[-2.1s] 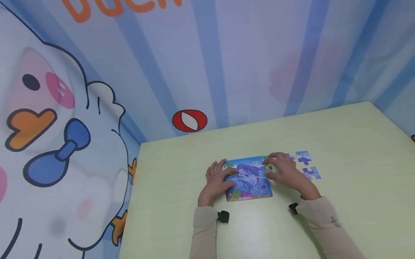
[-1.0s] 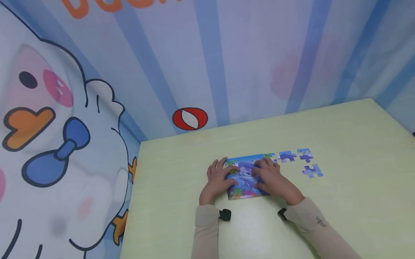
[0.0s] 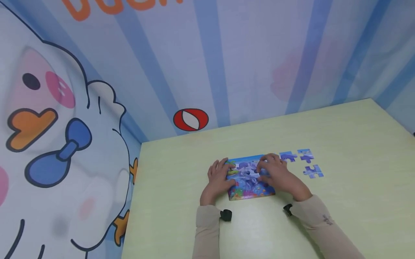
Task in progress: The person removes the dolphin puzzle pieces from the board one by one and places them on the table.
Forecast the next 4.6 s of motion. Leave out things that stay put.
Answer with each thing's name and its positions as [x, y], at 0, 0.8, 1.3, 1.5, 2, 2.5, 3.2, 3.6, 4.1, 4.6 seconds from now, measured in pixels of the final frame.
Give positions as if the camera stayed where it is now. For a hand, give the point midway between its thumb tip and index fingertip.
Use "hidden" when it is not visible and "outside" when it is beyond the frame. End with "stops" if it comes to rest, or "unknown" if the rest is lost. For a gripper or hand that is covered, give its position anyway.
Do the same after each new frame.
purple dolphin-face center puzzle piece: [251, 173] [272, 168] [285, 168] [289, 170] [293, 174] stops
right hand: [254, 173] [274, 168] [285, 168] [289, 170] [293, 173] [291, 171] [266, 168] [254, 171] [245, 177] [242, 176]

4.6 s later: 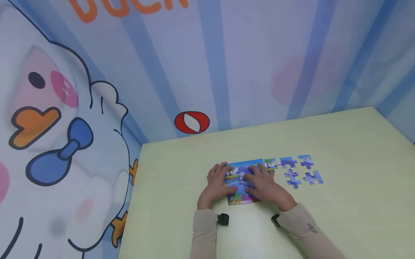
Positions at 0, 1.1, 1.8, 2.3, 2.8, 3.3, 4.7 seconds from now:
blue puzzle piece with yellow island: [232, 182] [233, 182] [249, 180] [265, 177] [278, 176] [278, 178] hidden
right hand: [241, 180] [239, 176] [253, 172] [267, 171] [279, 173] [280, 176] [259, 188]

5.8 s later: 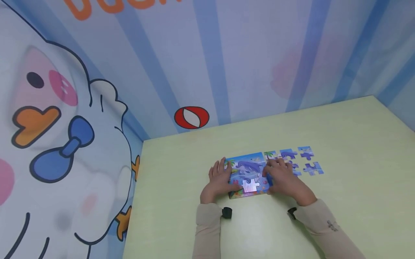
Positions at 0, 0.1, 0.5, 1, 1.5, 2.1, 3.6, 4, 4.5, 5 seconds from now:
blue corner puzzle piece with red fish: [265, 186] [265, 186] [265, 186] [264, 185] [264, 180] [282, 182] [322, 187] [327, 188] stops
right hand: [261, 181] [261, 181] [261, 180] [260, 179] [262, 179] [279, 178] [316, 185] [320, 185] [320, 183] [300, 175]

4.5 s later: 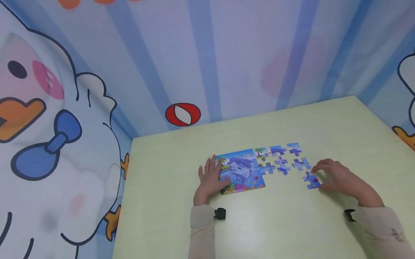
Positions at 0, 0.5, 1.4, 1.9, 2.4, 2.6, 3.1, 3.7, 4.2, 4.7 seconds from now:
edge puzzle piece with pink coral: [241, 185] [241, 185] [241, 185] [241, 185] [240, 183] [241, 184] [248, 181] [264, 174] [275, 172] [287, 183]
right hand: [307, 177] [289, 170] [247, 177] [244, 177] [244, 178] [245, 178] [251, 177] [262, 172] [277, 171] [287, 179]

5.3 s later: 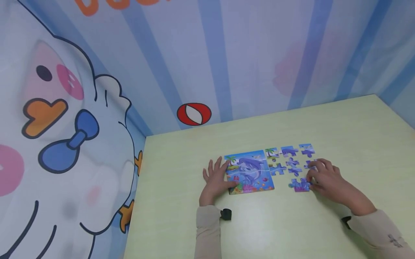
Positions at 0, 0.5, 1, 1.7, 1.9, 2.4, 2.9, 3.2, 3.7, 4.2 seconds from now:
corner puzzle piece with green seaweed: [236, 189] [236, 189] [236, 189] [236, 189] [236, 189] [236, 189] [236, 187] [237, 187] [237, 185] [241, 181]
right hand: [301, 181] [298, 179] [280, 173] [251, 176] [246, 179] [240, 182] [240, 182] [241, 181] [242, 181] [246, 180]

